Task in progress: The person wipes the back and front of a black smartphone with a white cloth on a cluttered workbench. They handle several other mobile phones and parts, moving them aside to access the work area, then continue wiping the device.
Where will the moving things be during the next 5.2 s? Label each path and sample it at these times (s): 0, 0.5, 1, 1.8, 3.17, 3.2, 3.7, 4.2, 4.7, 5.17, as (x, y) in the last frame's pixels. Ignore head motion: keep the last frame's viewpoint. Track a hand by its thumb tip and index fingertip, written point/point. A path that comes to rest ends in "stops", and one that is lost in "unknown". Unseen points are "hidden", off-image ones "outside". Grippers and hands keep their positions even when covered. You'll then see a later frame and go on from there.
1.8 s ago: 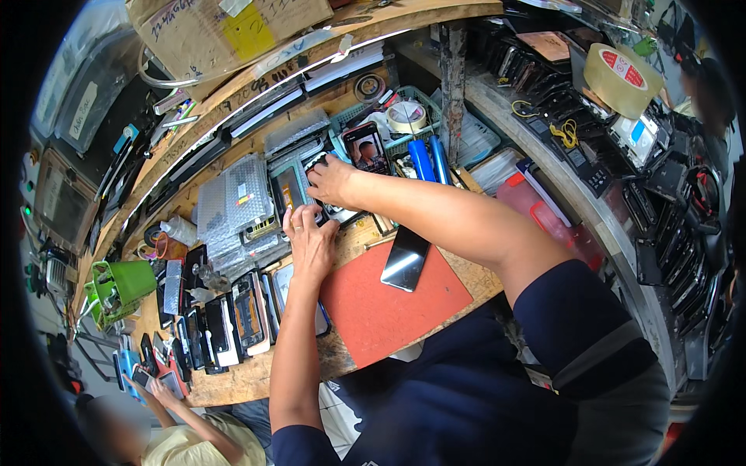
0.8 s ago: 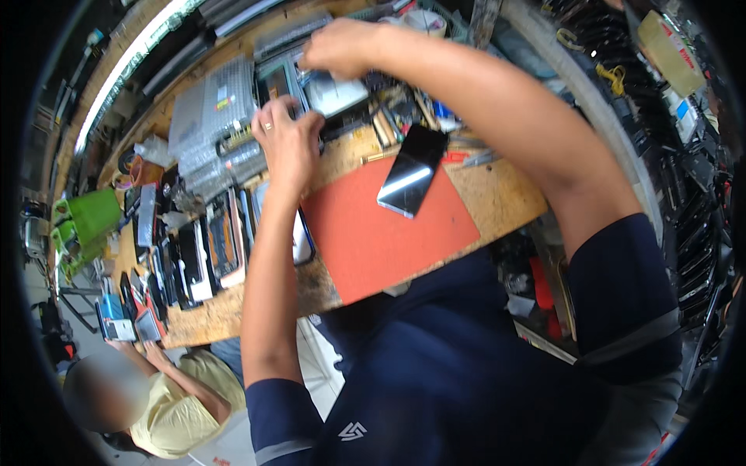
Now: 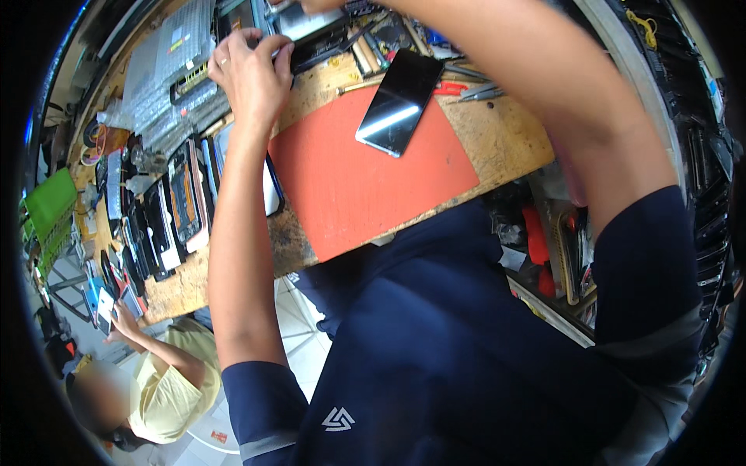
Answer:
red-backed screen with white frame: (305, 16) (295, 9) (302, 10) (308, 57) (427, 155) (427, 155) (441, 143) (383, 147) (295, 179) (315, 174)
opened phone chassis: hidden hidden hidden hidden (307, 160) (307, 160) (239, 169) (309, 163) (298, 121) (298, 121)
blue phone back cover in white packet: hidden outside outside hidden (328, 130) (328, 130) (328, 130) (328, 130) (328, 130) hidden
left hand: (284, 48)/(282, 43) (305, 62)/(297, 42) (311, 55)/(308, 47) (321, 120)/(325, 105) (335, 190)/(286, 153) (337, 188)/(286, 151) (254, 186)/(217, 176) (301, 187)/(277, 171) (333, 223)/(282, 194) (355, 219)/(300, 185)
right hand: (300, 5)/(284, 1) (318, 55)/(311, 39) (365, 40)/(362, 31) (305, 66)/(340, 12) (438, 134)/(424, 120) (440, 136)/(426, 122) (459, 124)/(442, 111) (400, 142)/(389, 127) (311, 183)/(309, 150) (307, 51)/(326, 27)

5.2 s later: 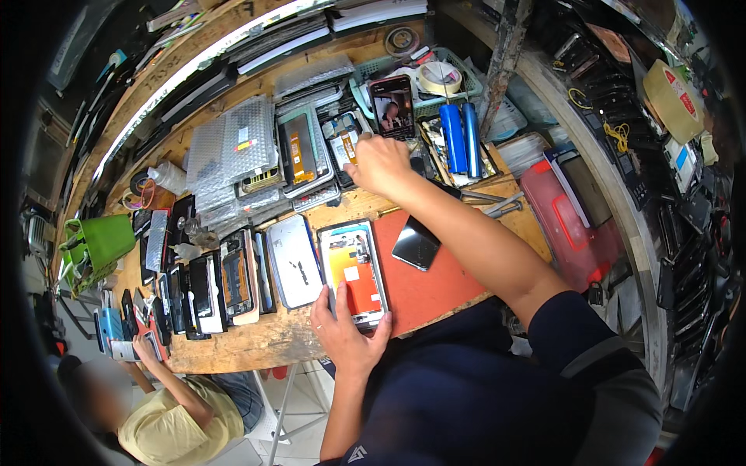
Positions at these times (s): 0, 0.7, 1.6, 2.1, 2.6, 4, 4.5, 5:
red-backed screen with white frame: (354, 277) (354, 274) (353, 274) (353, 274) (354, 273) (352, 245) (360, 179) (348, 155)
opened phone chassis: (347, 238) (347, 238) (347, 238) (347, 238) (347, 238) (356, 201) hidden hidden
blue phone back cover in white packet: hidden hidden hidden hidden hidden (380, 235) (384, 167) (368, 144)
phone frame with orange flex cable: (345, 144) (351, 108) (345, 140) (345, 143) (337, 129) (364, 127) (364, 127) hidden
left hand: (385, 316)/(342, 286) (385, 314)/(346, 289) (384, 314)/(345, 290) (377, 313)/(328, 289) (376, 314)/(334, 288) (398, 289)/(335, 265) (398, 225)/(370, 192) (364, 242)/(357, 198)
right hand: (350, 169)/(366, 148) (361, 113)/(373, 112) (359, 148)/(371, 141) (375, 174)/(369, 171) (377, 141)/(373, 132) (388, 286)/(392, 237) (399, 186)/(385, 156) (381, 149)/(375, 136)

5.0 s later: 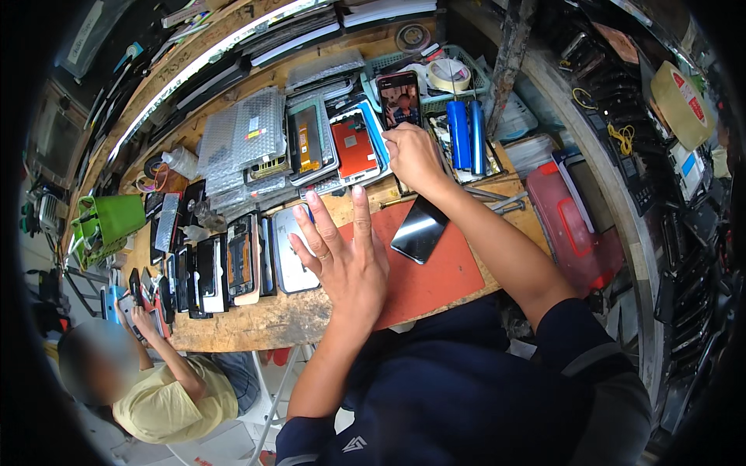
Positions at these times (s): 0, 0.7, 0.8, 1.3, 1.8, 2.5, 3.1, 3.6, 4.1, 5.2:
black phone display panel: (422, 227) (422, 227) (433, 214) (414, 223) (389, 247) (280, 298) (320, 297) (338, 285) (501, 197) (453, 206)
clear screen glass with black border: (422, 227) (422, 227) (433, 215) (414, 224) (397, 245) (407, 247) (393, 255) (393, 255) (407, 264) (330, 215)
left hand: (364, 232)/(357, 187) (415, 270)/(391, 233) (435, 248)/(410, 208) (420, 262)/(367, 217) (393, 267)/(353, 235) (265, 309)/(262, 295) (314, 307)/(305, 294) (334, 314)/(329, 297) (399, 287)/(398, 240) (299, 243)/(297, 237)
right hand: (388, 143)/(383, 130) (480, 214)/(469, 219) (475, 225)/(467, 228) (449, 255)/(440, 251) (414, 252)/(413, 253) (425, 236)/(423, 236) (390, 319)/(395, 284) (377, 321)/(369, 269) (534, 227)/(497, 214) (485, 246)/(449, 225)

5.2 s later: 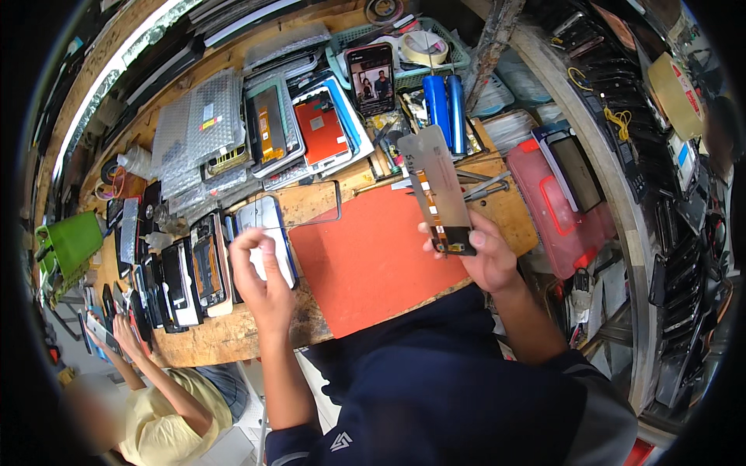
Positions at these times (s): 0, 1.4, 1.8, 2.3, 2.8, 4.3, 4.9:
black phone display panel: (437, 191) (389, 267) (382, 271) stops
left hand: (268, 243)/(265, 236) (367, 257)/(375, 229) (375, 345)/(368, 354) (370, 373)/(360, 350) (363, 364)/(361, 341) (363, 346)/(360, 327) (366, 344)/(363, 326)
right hand: (475, 233)/(432, 211) (435, 271)/(433, 260) (408, 342)/(399, 333) (435, 283)/(431, 265) unknown

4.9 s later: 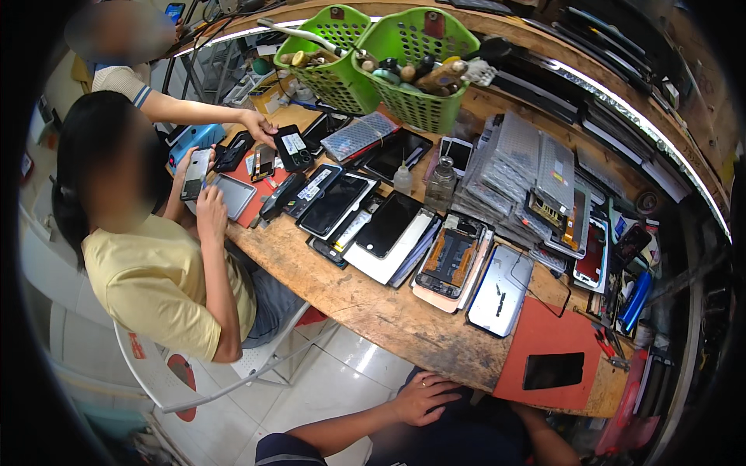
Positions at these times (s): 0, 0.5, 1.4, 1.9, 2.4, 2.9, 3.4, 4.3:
small white wiping cloth: hidden hidden hidden hidden hidden (425, 121) (540, 314) (597, 343)
larger white cloth: hidden hidden hidden hidden hidden (429, 125) (554, 295) (530, 145)
left hand: (443, 410)/(461, 395) (443, 408)/(460, 392) (428, 159)/(424, 149) (414, 96)/(413, 89) (395, 63)/(392, 63) (411, 98)/(414, 91) (542, 294)/(528, 251) (513, 142)/(508, 114)

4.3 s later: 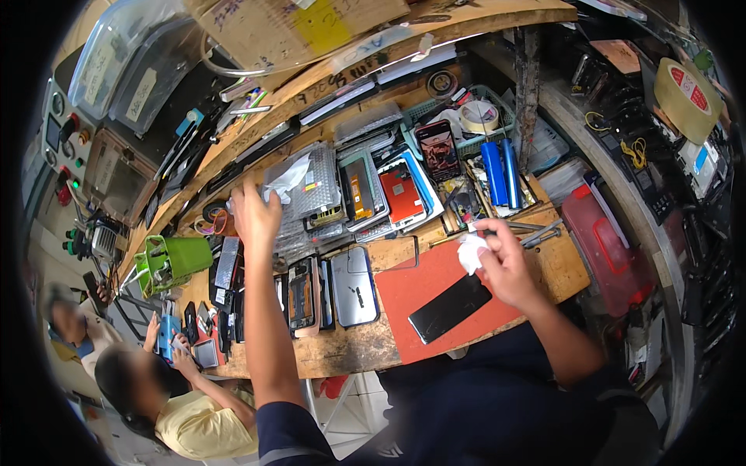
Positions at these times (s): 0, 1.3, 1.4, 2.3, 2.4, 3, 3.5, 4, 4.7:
small white wiping cloth: (472, 253) (333, 196) (327, 197) hidden hidden (372, 237) (418, 333) (440, 326) (446, 317)
left hand: (273, 192)/(256, 179) (309, 217)/(304, 201) (312, 224)/(308, 214) (311, 215)/(306, 211) (310, 211)/(305, 205) (343, 245)/(332, 230) (409, 321)/(415, 320) (436, 332)/(432, 328) (437, 335)/(426, 322)
right hand: (476, 247)/(469, 245) (353, 208)/(352, 204) (352, 207)/(350, 200) (333, 162)/(329, 152) (342, 176)/(338, 166) (384, 238)/(361, 224) (440, 334)/(440, 324) (448, 317)/(443, 310) (445, 315)/(445, 314)

